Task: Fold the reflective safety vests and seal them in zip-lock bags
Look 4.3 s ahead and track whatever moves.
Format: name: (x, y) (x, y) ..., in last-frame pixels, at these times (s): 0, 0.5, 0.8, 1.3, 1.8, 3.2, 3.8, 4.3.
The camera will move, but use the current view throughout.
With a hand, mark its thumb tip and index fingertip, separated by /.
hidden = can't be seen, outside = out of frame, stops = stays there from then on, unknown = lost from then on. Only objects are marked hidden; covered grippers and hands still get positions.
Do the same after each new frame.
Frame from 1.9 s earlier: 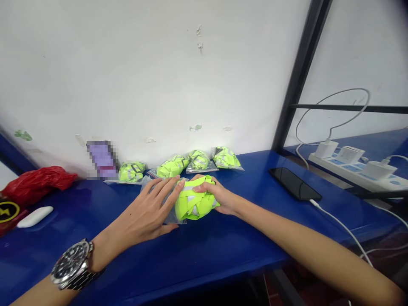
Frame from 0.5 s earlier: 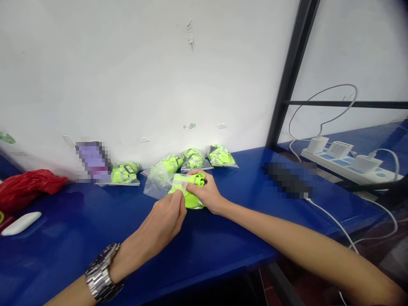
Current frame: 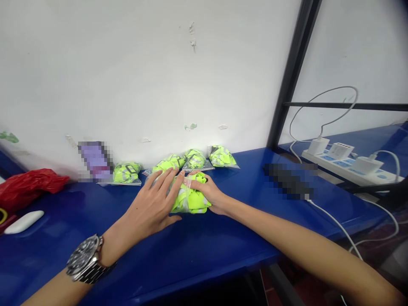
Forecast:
neon yellow reflective vest: (191, 195) (193, 201) (193, 198) (184, 198) (186, 207) (176, 194) (175, 199) (171, 187)
clear zip-lock bag: (175, 194) (153, 194) (152, 193) (147, 193) (152, 194) (172, 193) (171, 200) (170, 188)
left hand: (178, 210)/(185, 177) (187, 211)/(192, 185) (189, 207)/(192, 181) (185, 208)/(184, 181) (190, 207)/(193, 180) (184, 199)/(174, 173) (192, 204)/(193, 183) (183, 202)/(181, 166)
right hand: (185, 183)/(189, 178) (182, 194)/(186, 187) (184, 197)/(184, 186) (180, 201)/(197, 204) (180, 199)/(191, 207) (179, 190)/(189, 174) (186, 191)/(192, 194) (187, 203)/(184, 202)

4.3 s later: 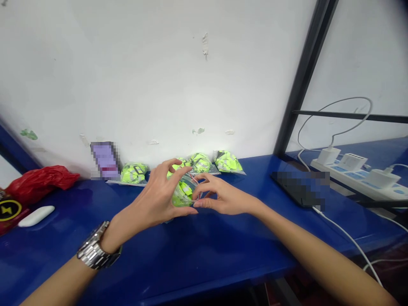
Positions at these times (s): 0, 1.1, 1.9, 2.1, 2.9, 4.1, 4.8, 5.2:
neon yellow reflective vest: (182, 190) (188, 195) (190, 193) (191, 198) (192, 198) (190, 202) stops
clear zip-lock bag: (181, 190) (187, 188) (189, 187) (191, 193) (192, 193) (190, 198) stops
left hand: (193, 206)/(192, 169) (168, 169)/(164, 171) (165, 172)/(163, 162) (173, 177)/(176, 169) (175, 178)/(172, 180) (185, 180)/(183, 183) (189, 180)/(187, 182) (182, 177)/(177, 178)
right hand: (197, 207)/(194, 206) (213, 168)/(211, 172) (214, 170)/(211, 158) (210, 177)/(205, 170) (207, 174)/(209, 177) (197, 179)/(198, 181) (195, 179)/(197, 182) (199, 177)/(200, 178)

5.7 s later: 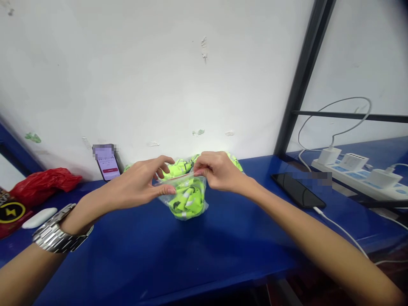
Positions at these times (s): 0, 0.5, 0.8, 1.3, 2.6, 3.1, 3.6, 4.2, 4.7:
neon yellow reflective vest: (187, 201) (142, 190) (134, 198) (140, 204) (149, 172) stops
clear zip-lock bag: (186, 196) (132, 192) (126, 204) (141, 211) (149, 174) stops
neon yellow reflective vest: (175, 169) (171, 172) (173, 170) (193, 172) (192, 184) (193, 183) (193, 183) (185, 188) (189, 191)
clear zip-lock bag: (174, 170) (169, 173) (171, 172) (191, 172) (190, 185) (191, 184) (192, 184) (183, 193) (185, 193)
left hand: (176, 189)/(175, 167) (125, 186)/(123, 173) (118, 202)/(114, 203) (124, 224)/(150, 209) (184, 202)/(182, 211) (186, 201)/(187, 208) (188, 202)/(186, 210) (173, 195)/(173, 189) (170, 189)/(159, 187)
right hand: (201, 170)/(197, 177) (169, 187)/(173, 180) (173, 185)/(164, 176) (202, 183)/(201, 182) (192, 207)/(194, 211) (191, 205)/(193, 207) (189, 207)/(193, 207) (194, 198)/(196, 203) (209, 172)/(215, 187)

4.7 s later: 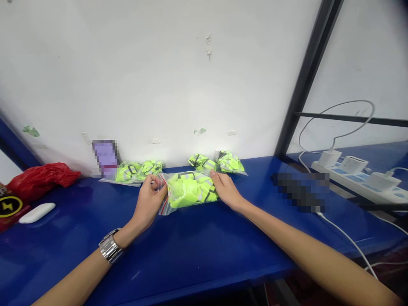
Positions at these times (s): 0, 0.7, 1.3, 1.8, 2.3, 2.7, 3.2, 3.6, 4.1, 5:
neon yellow reflective vest: (191, 190) (198, 195) (181, 202) (159, 194) (184, 213) (191, 240) (176, 197) (177, 168) (192, 171) (188, 121)
clear zip-lock bag: (187, 191) (196, 196) (215, 182) (214, 154) stops
left hand: (172, 187)/(161, 184) (182, 199)/(190, 191) (167, 201)/(171, 197) (144, 194)/(147, 189) (162, 234)/(172, 208) (185, 192)/(184, 179) (178, 142)/(180, 154) (192, 146)/(185, 143) (175, 176)/(164, 147) (195, 170)/(193, 177)
right hand: (211, 171)/(217, 185) (218, 168)/(228, 185) (232, 154)/(233, 169) (235, 134)/(234, 148) (208, 165)/(197, 169) (206, 230)/(205, 222) (199, 216)/(194, 197) (193, 172)/(199, 150) (218, 137)/(219, 145) (163, 32)/(181, 61)

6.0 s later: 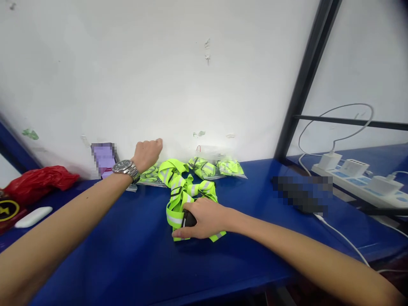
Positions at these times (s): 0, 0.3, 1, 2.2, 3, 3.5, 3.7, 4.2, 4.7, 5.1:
neon yellow reflective vest: (188, 196) (187, 187) (184, 189) (183, 190) (184, 189) (185, 190) (185, 190) (185, 189) (187, 182) (188, 181)
left hand: (161, 150)/(160, 149) (198, 224)/(201, 199) (187, 227)/(190, 205) (177, 217)/(179, 195) (175, 214)/(176, 190) (175, 216)/(178, 193) (176, 217)/(178, 193) (182, 214)/(182, 189) (193, 208)/(201, 200) (193, 194)/(199, 189)
right hand: (174, 240)/(190, 221) (196, 196)/(192, 200) (195, 219)/(188, 204) (199, 221)/(192, 193) (205, 208)/(197, 185) (207, 209)/(198, 189) (205, 212)/(196, 187) (201, 213)/(192, 188) (199, 195)/(202, 180) (198, 192)/(204, 181)

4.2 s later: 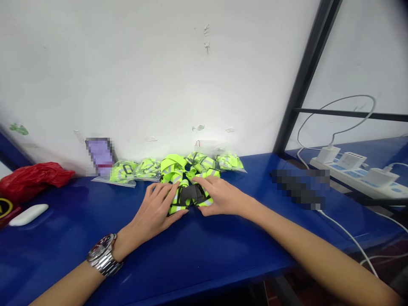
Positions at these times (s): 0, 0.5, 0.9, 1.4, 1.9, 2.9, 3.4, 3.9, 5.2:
neon yellow reflective vest: (185, 183) (187, 176) (189, 175) (186, 177) (183, 174) (185, 183) (181, 186) (180, 185) (174, 185)
left hand: (182, 208)/(183, 183) (194, 202)/(202, 194) (194, 188)/(200, 183) (186, 166)/(184, 164) (177, 166)/(175, 165) (182, 201)/(188, 197) (192, 206)/(195, 198) (196, 205)/(190, 190) (179, 212)/(185, 212)
right hand: (202, 207)/(192, 182) (200, 189)/(202, 174) (199, 186)/(205, 175) (195, 197)/(198, 174) (182, 204)/(182, 206) (204, 198)/(204, 203) (188, 237)/(191, 216) (181, 259)/(177, 209) (189, 221)/(188, 219)

